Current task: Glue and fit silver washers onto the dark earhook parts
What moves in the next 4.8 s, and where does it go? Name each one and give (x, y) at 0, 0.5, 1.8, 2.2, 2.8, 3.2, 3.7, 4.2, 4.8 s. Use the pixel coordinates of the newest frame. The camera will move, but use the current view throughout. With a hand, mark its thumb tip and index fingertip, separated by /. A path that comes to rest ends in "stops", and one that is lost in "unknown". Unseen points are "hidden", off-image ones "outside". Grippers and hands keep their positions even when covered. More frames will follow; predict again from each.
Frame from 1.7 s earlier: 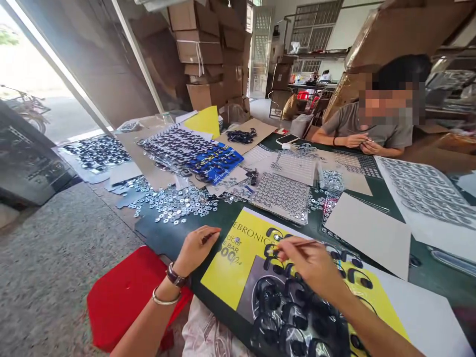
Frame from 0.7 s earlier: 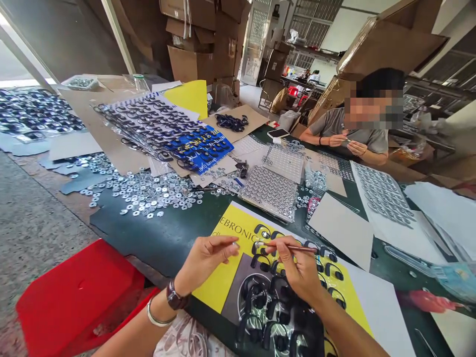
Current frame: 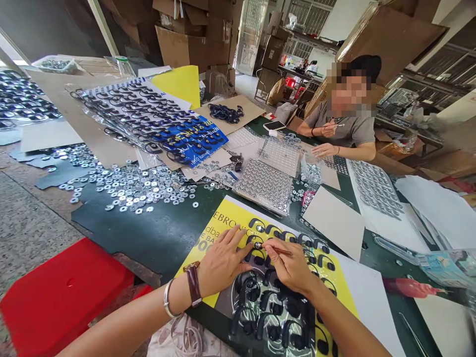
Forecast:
brown metal tweezers: (277, 249) (271, 247) (285, 192) (297, 236) (283, 267) (273, 268) (289, 248) (255, 313) (240, 263)
silver washer: hidden hidden (272, 196) (263, 241) (261, 262) (257, 260) hidden hidden hidden
left hand: (251, 267)/(256, 245) (256, 268)/(256, 246) (252, 240)/(254, 231) (259, 244)/(262, 236) (227, 246)/(235, 233) (239, 264)/(249, 258) (258, 276)/(264, 267) (237, 293)/(250, 287) (214, 277)/(226, 270)
right hand: (269, 248)/(262, 249) (264, 242)/(258, 247) (277, 190)/(271, 196) (285, 235)/(272, 238) (273, 266)/(267, 267) (266, 266)/(262, 266) (284, 242)/(278, 257) (271, 307)/(258, 302) (245, 264)/(241, 265)

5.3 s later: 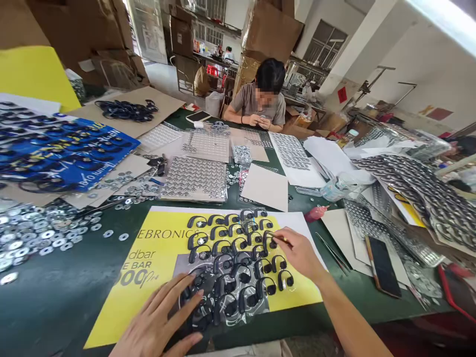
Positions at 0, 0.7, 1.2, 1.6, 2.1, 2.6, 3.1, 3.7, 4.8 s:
brown metal tweezers: (281, 238) (269, 234) (279, 235) (284, 217) (220, 185) (209, 230) (207, 262) (201, 281) (199, 191)
silver washer: hidden hidden hidden hidden hidden (179, 249) (183, 276) (177, 289) hidden
left hand: (193, 331)/(202, 291) (182, 319)/(201, 283) (179, 324)/(198, 285) (169, 319)/(188, 288) (180, 273)/(193, 258) (181, 254)/(189, 243) (143, 279)/(155, 262) (166, 302)/(183, 290) (184, 287)/(187, 286)
right hand: (275, 240)/(271, 242) (270, 236)/(268, 237) (274, 237)/(270, 233) (274, 216)/(269, 220) (213, 186)/(214, 197) (202, 230)/(195, 236) (197, 266)/(193, 276) (191, 289)/(184, 295) (189, 191)/(188, 201)

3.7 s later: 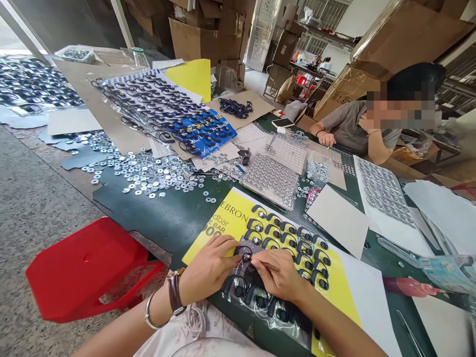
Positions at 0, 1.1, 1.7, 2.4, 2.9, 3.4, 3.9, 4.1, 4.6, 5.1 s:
brown metal tweezers: (266, 264) (283, 187) (291, 273) (288, 292) (267, 315) (266, 280) (300, 207) (302, 209) (299, 188) (300, 224)
silver washer: hidden hidden (252, 267) (249, 289) (242, 297) hidden hidden hidden (243, 288) hidden
left hand: (236, 261)/(246, 261) (253, 260)/(252, 260) (252, 272)/(256, 261) (234, 272)/(237, 264) (215, 263)/(225, 253) (235, 302)/(242, 299) (232, 297)/(243, 296) (221, 304)/(240, 297) (227, 274)/(243, 268) (255, 250)/(257, 232)
right hand: (256, 264)/(251, 265) (276, 183)/(268, 191) (283, 269)/(272, 267) (281, 289)/(269, 288) (255, 310)/(248, 309) (257, 280)/(251, 289) (295, 203)/(286, 207) (296, 204)/(288, 207) (289, 185)/(283, 188) (290, 220)/(281, 222)

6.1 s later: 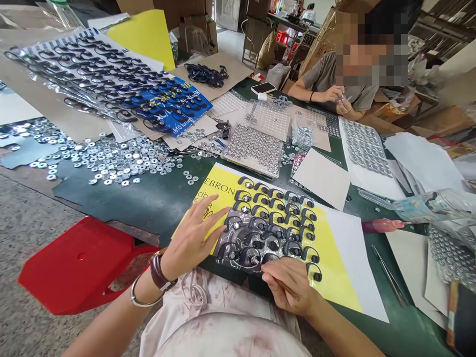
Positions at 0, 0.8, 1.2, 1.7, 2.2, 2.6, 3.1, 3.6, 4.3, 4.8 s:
brown metal tweezers: (281, 283) (306, 187) (282, 159) (293, 236) (289, 258) (283, 262) (314, 196) (284, 252) (280, 242) (300, 165)
silver washer: hidden hidden hidden (252, 237) (263, 244) (259, 245) (259, 243) (259, 241) hidden hidden
left hand: (221, 226)/(230, 210) (260, 272)/(263, 260) (246, 245)/(255, 236) (253, 243)/(257, 233) (206, 207)/(205, 184) (231, 232)/(242, 222) (263, 261)/(263, 243) (252, 257)/(257, 241) (253, 258)/(257, 246) (266, 258)/(265, 245)
right hand: (266, 278)/(261, 274) (293, 189)/(283, 191) (274, 155)/(267, 162) (287, 235)/(274, 236) (276, 254)/(270, 254) (270, 255)/(265, 254) (301, 198)/(292, 207) (273, 250)/(266, 251) (268, 243)/(262, 246) (291, 163)/(285, 173)

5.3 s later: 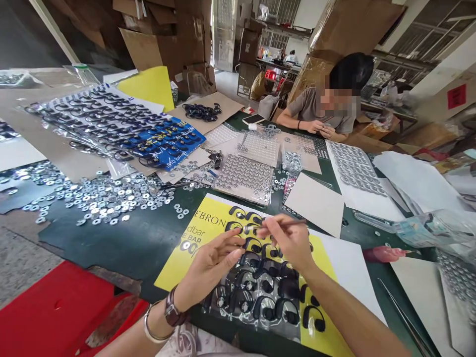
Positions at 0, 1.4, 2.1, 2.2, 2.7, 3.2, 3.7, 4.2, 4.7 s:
brown metal tweezers: (283, 225) (271, 257) (289, 200) (288, 216) (291, 255) (274, 255) (264, 246) (281, 193) (274, 225)
silver washer: hidden hidden hidden (260, 220) (259, 251) (255, 248) hidden hidden hidden
left hand: (239, 255)/(243, 234) (250, 277)/(254, 262) (247, 255)/(251, 241) (246, 249)/(249, 231) (234, 252)/(238, 243) (214, 242)/(218, 224) (247, 267)/(253, 257) (259, 266)/(263, 245) (235, 241)/(238, 226)
right hand: (268, 221)/(264, 225) (259, 256)/(257, 262) (277, 197)/(272, 201) (276, 212)/(268, 216) (279, 252)/(271, 254) (265, 253)/(260, 254) (256, 247)/(252, 252) (272, 189)/(267, 193) (261, 223)/(254, 226)

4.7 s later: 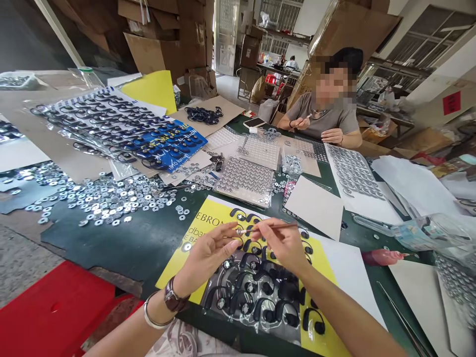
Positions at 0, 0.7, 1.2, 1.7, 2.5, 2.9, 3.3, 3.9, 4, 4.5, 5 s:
brown metal tweezers: (275, 227) (278, 237) (268, 232) (280, 214) (283, 236) (276, 221) (264, 220) (266, 207) (269, 207) (260, 213) (281, 201)
silver washer: (244, 232) (258, 234) hidden hidden hidden hidden hidden hidden hidden hidden hidden
silver washer: hidden hidden hidden hidden (248, 239) (259, 221) (255, 221) hidden hidden hidden hidden
left hand: (237, 243)/(239, 228) (210, 233)/(214, 216) (244, 248)/(251, 235) (262, 260)/(258, 231) (251, 244)/(254, 238) (209, 211)/(210, 196) (239, 234)/(244, 223) (257, 232)/(259, 222) (258, 234)/(260, 222) (254, 231)/(257, 220) (262, 238)/(258, 225)
right hand: (263, 225)/(256, 228) (268, 238)/(262, 238) (261, 232)/(257, 237) (274, 207)/(271, 216) (275, 231)/(265, 234) (269, 218)/(263, 226) (261, 219)/(260, 227) (258, 206)/(259, 218) (260, 206)/(259, 216) (256, 213)/(256, 223) (279, 196)/(271, 206)

